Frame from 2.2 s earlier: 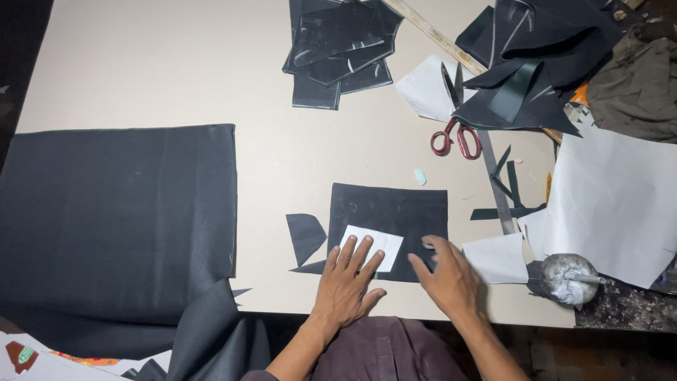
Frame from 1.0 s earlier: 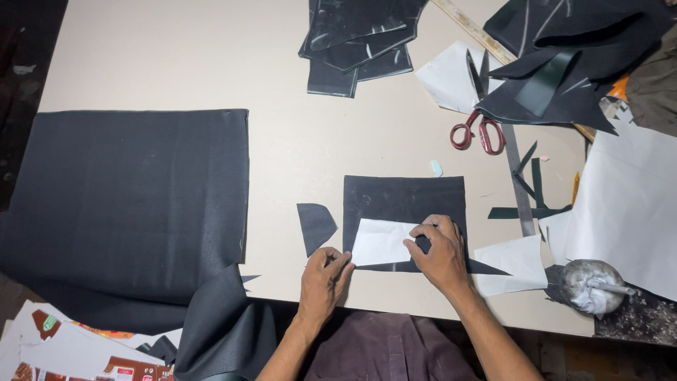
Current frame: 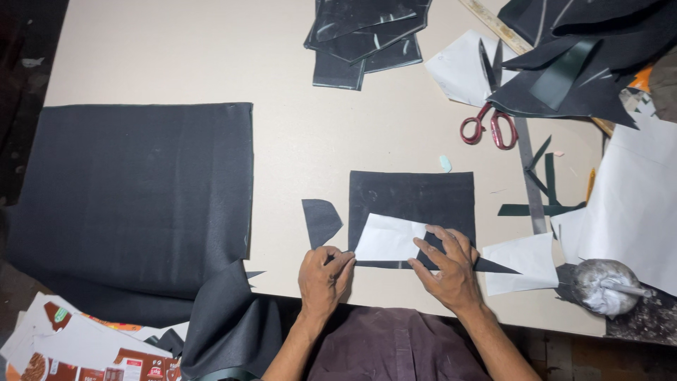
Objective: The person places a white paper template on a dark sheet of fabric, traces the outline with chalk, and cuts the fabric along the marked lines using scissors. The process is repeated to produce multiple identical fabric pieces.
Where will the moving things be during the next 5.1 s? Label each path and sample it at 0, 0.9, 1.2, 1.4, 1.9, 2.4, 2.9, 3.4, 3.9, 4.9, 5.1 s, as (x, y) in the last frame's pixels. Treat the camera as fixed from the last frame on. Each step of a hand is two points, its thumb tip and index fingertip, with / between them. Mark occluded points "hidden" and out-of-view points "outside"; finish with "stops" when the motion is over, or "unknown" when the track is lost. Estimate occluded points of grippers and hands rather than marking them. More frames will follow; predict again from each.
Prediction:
small white paper template: (389, 238) (400, 238) (402, 254) (425, 270) (402, 211) (372, 212) (350, 212) (386, 213) (382, 214) (387, 214) (385, 208)
dark fabric sheet with pointed corners: (413, 217) (416, 216) (420, 217) (411, 214) (387, 185) (371, 185) stops
small curved dark fabric piece: (320, 220) (320, 220) (320, 220) (320, 220) (329, 243) (337, 265) (304, 277) (299, 282) stops
left hand: (352, 260)/(351, 254) (366, 243)/(377, 219) (402, 193)/(401, 172) (375, 190)/(369, 189) (360, 206)/(345, 194) (314, 273)/(312, 264) (285, 278)/(276, 273) (359, 234)/(364, 207) (362, 224)/(366, 201) (370, 222)/(373, 199) (386, 232)/(397, 209)
right hand: (411, 267)/(415, 243) (404, 257)/(420, 226) (416, 269)/(421, 257) (449, 282)/(441, 268) (421, 227)/(425, 212) (394, 218)/(399, 190) (362, 280)/(359, 266) (402, 247)/(401, 217) (401, 235)/(400, 220) (407, 230)/(403, 221) (408, 229)/(406, 220)

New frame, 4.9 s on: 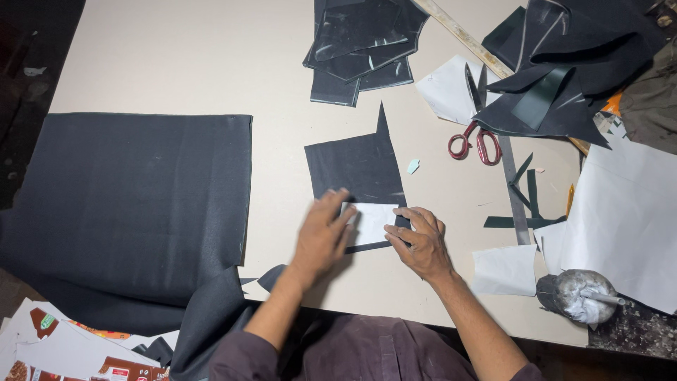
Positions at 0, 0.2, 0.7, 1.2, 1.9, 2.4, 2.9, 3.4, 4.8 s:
pale blue tailor's chalk: (413, 166) (413, 166) (421, 177) (417, 228) (418, 231) (409, 236) (408, 233) (402, 226) (365, 191)
left hand: (353, 230)/(356, 208) (368, 240)/(379, 218) (363, 240)/(386, 219) (373, 244)/(387, 220) (372, 242)/(387, 219) (386, 244)/(384, 216) (361, 231)/(381, 219) (354, 230)/(384, 227) (351, 231)/(388, 224)
right hand: (389, 239)/(386, 231) (390, 238)/(388, 229) (425, 182)/(419, 173) (423, 231)/(422, 223) (423, 233)/(426, 224) (423, 235)/(426, 223) (423, 239)/(430, 227) (423, 236)/(431, 224) (398, 209)/(404, 197)

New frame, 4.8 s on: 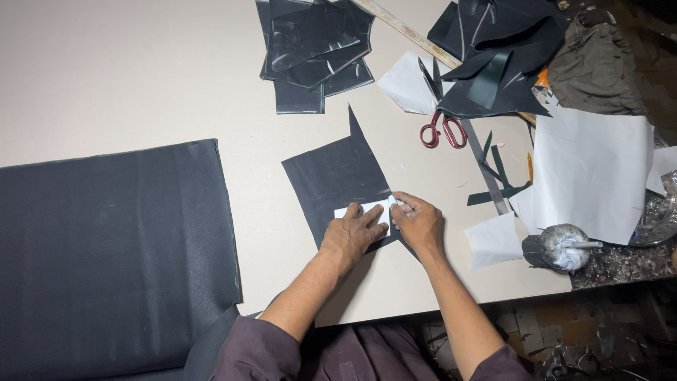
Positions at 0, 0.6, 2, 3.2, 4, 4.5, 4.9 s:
pale blue tailor's chalk: (392, 201) (394, 247) (401, 241) (391, 212) (396, 246) (397, 202) (371, 211)
left hand: (352, 240)/(386, 226) (353, 245)/(385, 226) (341, 244)/(383, 231) (362, 239)/(385, 226) (362, 238)/(387, 229) (369, 262)/(393, 231) (400, 280)/(388, 233)
right hand: (393, 209)/(395, 196) (399, 256)/(399, 242) (402, 251)/(389, 241) (391, 218)/(391, 205) (394, 247)/(397, 235) (403, 210)/(404, 202) (378, 215)/(376, 205)

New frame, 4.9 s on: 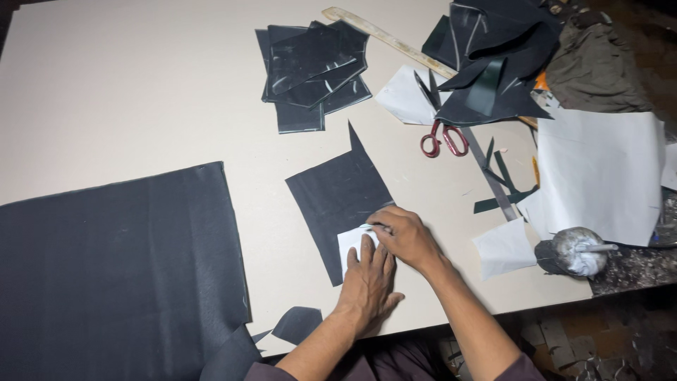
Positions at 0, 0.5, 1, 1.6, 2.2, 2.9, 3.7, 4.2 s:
small white paper template: (362, 244) (365, 243) (363, 247) (361, 246) (371, 244) (370, 246) (377, 255) (374, 263)
pale blue tailor's chalk: (367, 226) (399, 213) (351, 226) (342, 228) (388, 214) (413, 241) (390, 318) (384, 326)
left hand: (401, 294)/(387, 247) (410, 300)/(388, 244) (410, 296)/(386, 247) (409, 296)/(385, 247) (411, 297)/(390, 246) (392, 273)/(389, 250) (363, 265)/(400, 250) (358, 254)/(400, 254)
right hand: (375, 230)/(372, 221) (406, 217)/(402, 209) (362, 228)/(358, 220) (354, 234)/(348, 228) (394, 224)/(386, 211) (407, 236)/(406, 229) (387, 321)/(368, 281) (383, 329)/(367, 288)

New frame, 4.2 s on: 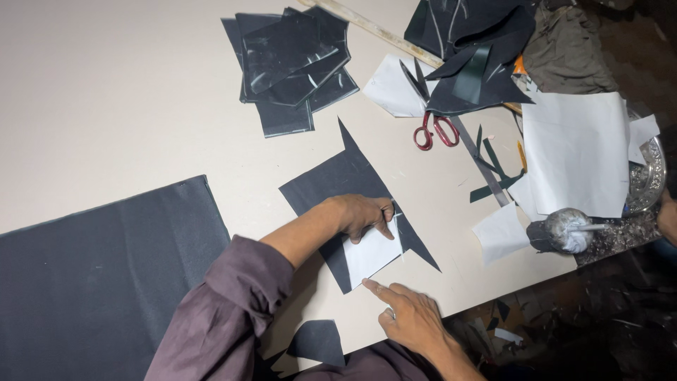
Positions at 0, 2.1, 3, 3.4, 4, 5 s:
small white paper template: (371, 252) hidden (363, 246) (347, 188) (338, 202) (332, 204)
pale blue tailor's chalk: (389, 313) hidden (448, 296) (442, 289) (431, 289) (375, 188)
left hand: (354, 245)/(395, 239) (438, 258)/(472, 233) (367, 258)/(366, 223) (351, 198)/(356, 179) (387, 247)/(367, 207) (383, 246)/(365, 207)

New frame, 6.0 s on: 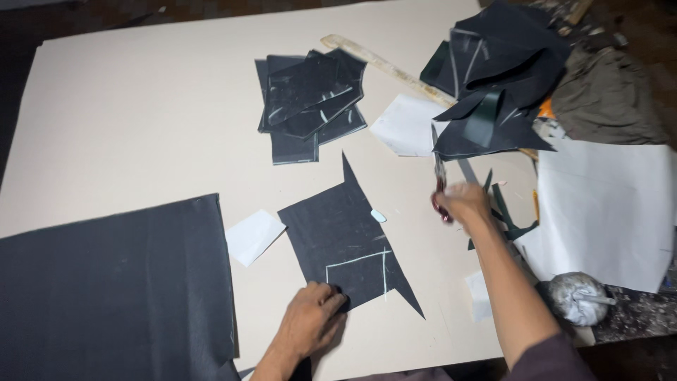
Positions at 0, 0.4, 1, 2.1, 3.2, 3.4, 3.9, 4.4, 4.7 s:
dark fabric sheet with pointed corners: (338, 243) (337, 240) (339, 256) (369, 256) (369, 257) (365, 255) (366, 256) (391, 250) (391, 250)
red-handled scissors: (439, 178) (419, 346) (386, 338) (393, 365) (374, 338) (367, 320) (360, 304) (361, 294) (369, 348)
small chalk-outlined dark fabric cutout: hidden hidden hidden hidden hidden hidden hidden (314, 273) (297, 277)
left hand: (339, 313)/(341, 296) (348, 304)/(347, 297) (350, 327)/(350, 319) (303, 283)/(309, 272) (332, 314)/(331, 305) (332, 315)/(329, 305) (331, 314)/(329, 306) (307, 316)/(308, 304) (293, 315)/(295, 297)
right hand: (433, 198)/(444, 196) (420, 355)/(423, 366) (389, 364)/outside (402, 376)/outside (376, 373)/outside (370, 349)/(388, 371) (359, 326)/(370, 346) (365, 318)/(379, 339) (386, 373)/outside

